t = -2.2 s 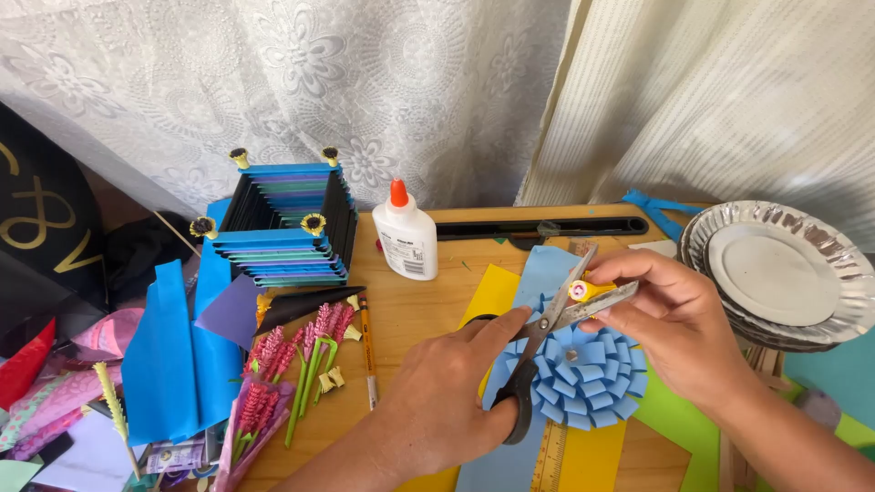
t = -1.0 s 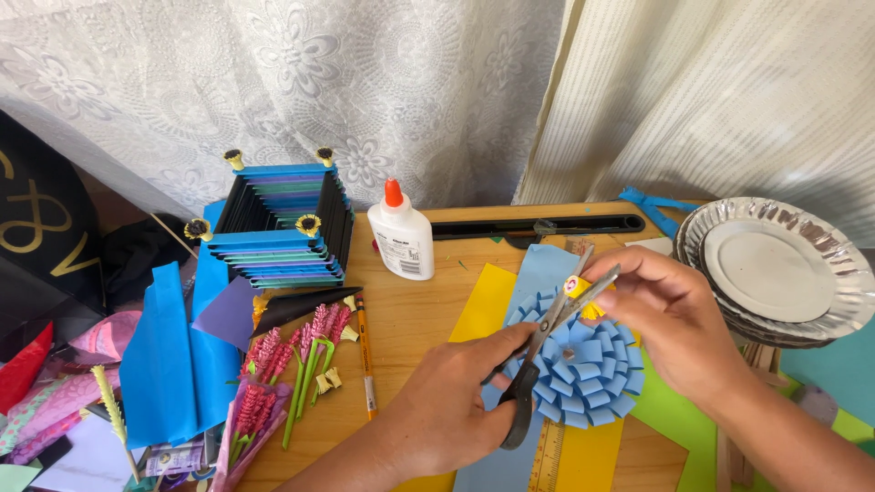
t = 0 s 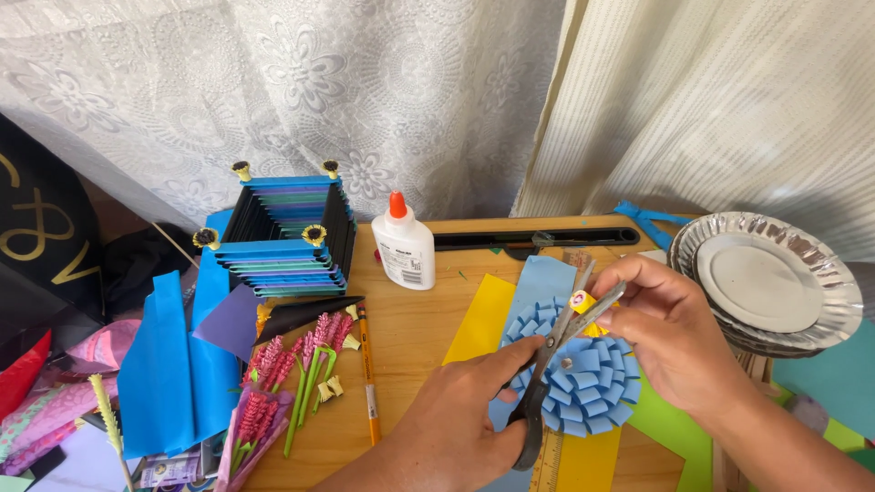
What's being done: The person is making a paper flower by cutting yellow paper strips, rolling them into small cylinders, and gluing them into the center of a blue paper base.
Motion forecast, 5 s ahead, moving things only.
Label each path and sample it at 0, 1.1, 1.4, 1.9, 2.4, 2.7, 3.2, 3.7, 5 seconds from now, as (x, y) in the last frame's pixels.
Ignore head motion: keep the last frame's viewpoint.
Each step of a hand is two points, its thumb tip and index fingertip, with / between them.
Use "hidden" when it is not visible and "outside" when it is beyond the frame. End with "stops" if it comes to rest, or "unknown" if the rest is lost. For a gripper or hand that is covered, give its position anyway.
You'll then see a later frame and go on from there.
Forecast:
rolled yellow fringed paper: (588, 310) (581, 311) (582, 310) (583, 306) (567, 310) (577, 305) (568, 306) stops
left hand: (518, 420)/(546, 343) (513, 421)/(539, 337) (513, 417)/(541, 340) (517, 413)/(540, 336) (515, 416)/(530, 329) stops
right hand: (598, 318)/(597, 295) (588, 321)/(585, 299) (589, 321)/(586, 299) (593, 317)/(589, 293) (579, 323)/(573, 300) (590, 316)/(585, 291) (579, 317)/(575, 297) stops

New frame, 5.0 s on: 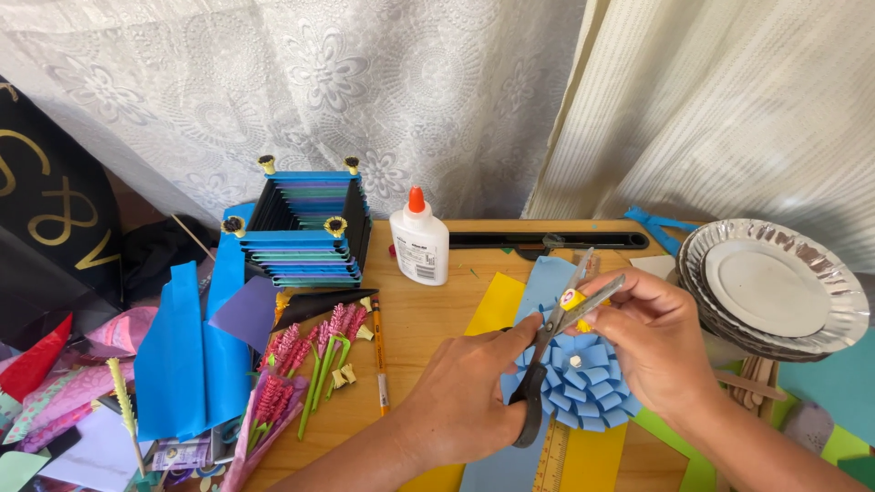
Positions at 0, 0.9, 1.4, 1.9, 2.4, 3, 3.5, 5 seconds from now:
left hand: (522, 404)/(543, 320) (531, 406)/(536, 310) (537, 409)/(537, 305) (538, 408)/(540, 307) (534, 404)/(541, 306) (536, 410)/(540, 301) (538, 409)/(542, 307) (534, 396)/(546, 346)

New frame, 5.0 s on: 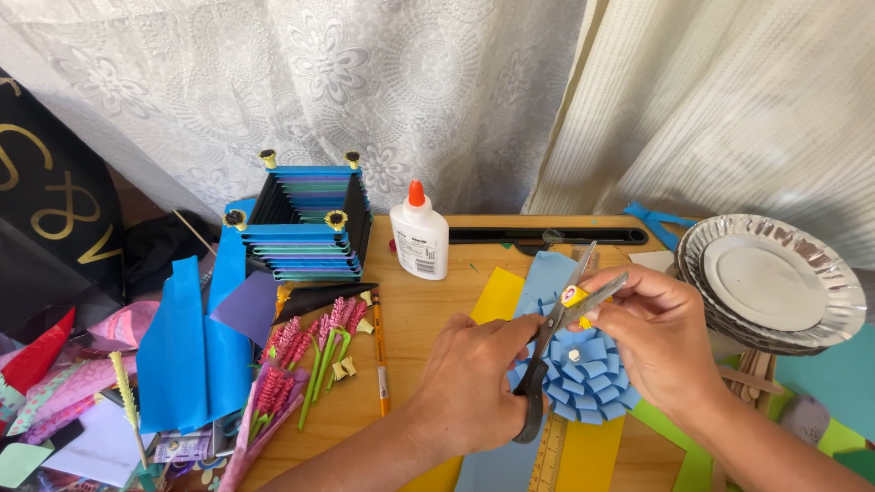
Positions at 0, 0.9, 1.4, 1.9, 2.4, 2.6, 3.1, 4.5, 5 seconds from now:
black-handled scissors: (547, 329) (540, 330) (540, 330) (541, 330) (540, 334) (542, 332) (497, 328) (522, 329) (523, 331)
rolled yellow fringed paper: (577, 301) (567, 308) (565, 306) (568, 307) (565, 310) (570, 304) (619, 265) (561, 300) (560, 301)
left hand: (532, 389)/(544, 339) (536, 397)/(539, 296) (541, 401)/(539, 293) (542, 400)/(541, 297) (541, 405)/(547, 308) (526, 390)/(537, 325) (517, 395)/(503, 354) (524, 396)/(520, 317) (529, 401)/(521, 317)
right hand: (584, 313)/(584, 289) (570, 329)/(575, 301) (569, 334)/(572, 299) (571, 325)/(574, 296) (568, 329)/(571, 300) (577, 316)/(576, 292) (628, 260)/(623, 249) (560, 334)/(569, 300) (560, 332)/(570, 304)

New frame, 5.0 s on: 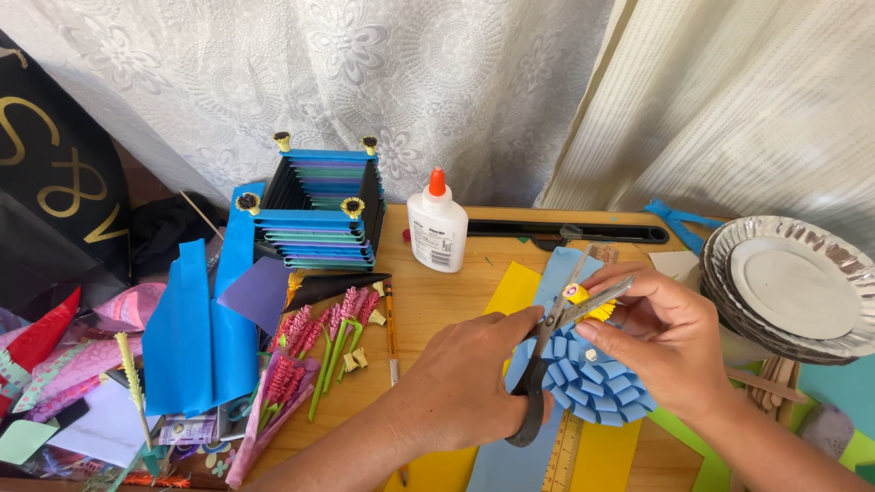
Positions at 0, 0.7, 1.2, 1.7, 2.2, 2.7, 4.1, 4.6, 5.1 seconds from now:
black-handled scissors: (544, 329) (554, 336) (558, 339) (561, 336) (558, 329) (555, 330) (563, 329) stops
left hand: (551, 402)/(541, 314) (538, 395)/(547, 318) (538, 401)/(550, 312) (551, 399)/(555, 337) (542, 392)/(557, 313) (539, 384)/(556, 297) (554, 400)/(560, 293) stops
right hand: (582, 332)/(594, 304) (605, 313)/(599, 297) (602, 320)/(597, 304) (605, 315)/(600, 299) (604, 314)/(601, 296) (595, 325)/(597, 301) (603, 331)/(601, 299) (610, 326)/(604, 291) (613, 329)/(604, 294)

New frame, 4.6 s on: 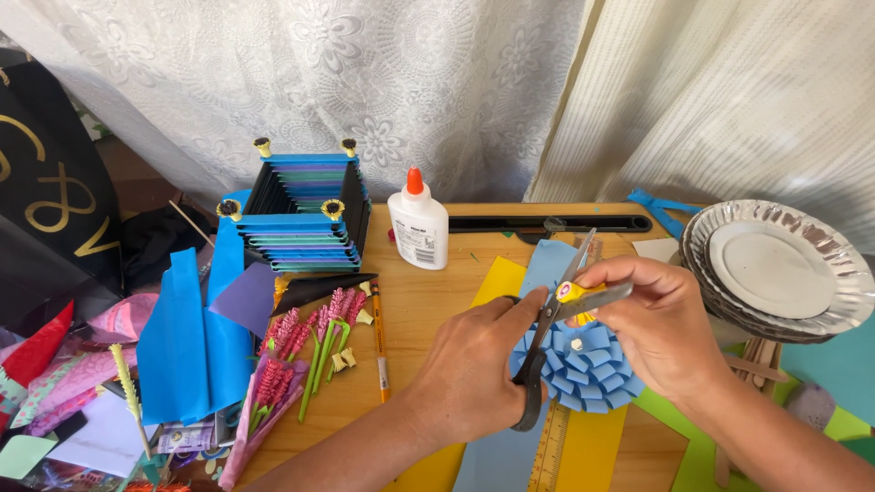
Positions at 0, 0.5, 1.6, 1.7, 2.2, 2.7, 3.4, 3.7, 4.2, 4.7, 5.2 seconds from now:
black-handled scissors: (545, 318) (548, 318) (543, 322) (545, 319) (544, 318) (542, 320) (544, 320) (542, 323) (510, 319) (473, 314) (476, 323)
rolled yellow fringed paper: (573, 298) (574, 299) (568, 301) (571, 298) (571, 300) (568, 301) (574, 296) (566, 303) (601, 280) (607, 269) (607, 281)
left hand: (538, 384)/(543, 287) (537, 386)/(543, 289) (544, 395)/(540, 290) (539, 387)/(542, 296) (532, 382)/(543, 291) (537, 389)/(540, 287) (531, 380)/(541, 309) (540, 394)/(547, 295) (519, 403)/(513, 316) (458, 367)/(447, 334) (449, 364)/(461, 327)
right hand: (592, 315)/(584, 281) (595, 318)/(584, 284) (580, 325)/(574, 290) (583, 311)/(577, 288) (581, 316)/(579, 288) (577, 323)/(574, 292) (587, 305)/(583, 283) (580, 331)/(574, 293) (609, 274)/(603, 264) (614, 273)/(605, 260) (616, 280)/(600, 270)

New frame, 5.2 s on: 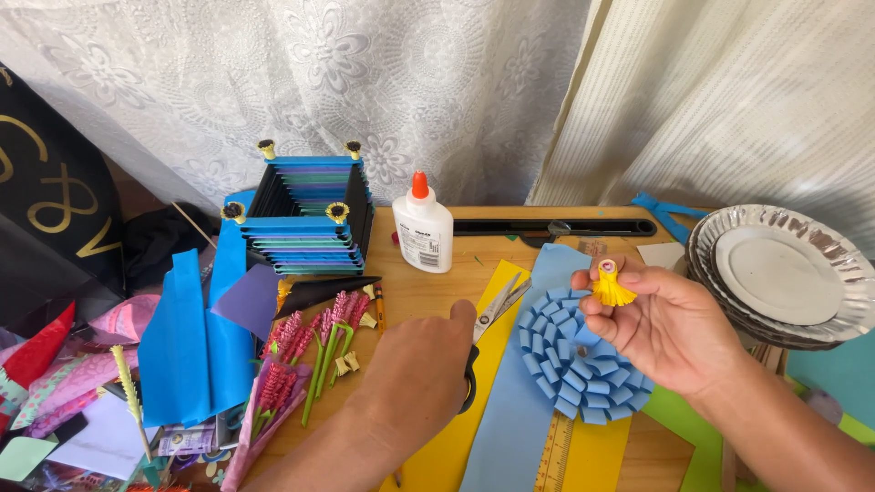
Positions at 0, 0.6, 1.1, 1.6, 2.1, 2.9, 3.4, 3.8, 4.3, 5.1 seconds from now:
black-handled scissors: (480, 327) (487, 321) (455, 340) (409, 367) stops
rolled yellow fringed paper: (611, 284) (606, 303) (576, 354) (578, 372) (571, 363) (566, 364) (573, 343) (569, 342) stops
left hand: (453, 368)/(465, 331) (453, 367)/(466, 348) (538, 353)/(553, 317) (549, 384)/(563, 354) (550, 374)/(537, 356) (546, 374)/(534, 364) (541, 368)/(535, 342) (553, 352)/(547, 342) (550, 348)/(550, 337) (553, 343)/(547, 340)
right hand: (620, 284)/(604, 273) (615, 301)/(603, 296) (570, 339)/(539, 324) (580, 347)/(520, 293) (584, 313)/(525, 321) (562, 372)/(553, 363) (570, 340)/(569, 337) (569, 336)/(575, 330) (560, 337)/(579, 333) (568, 324)/(571, 327)

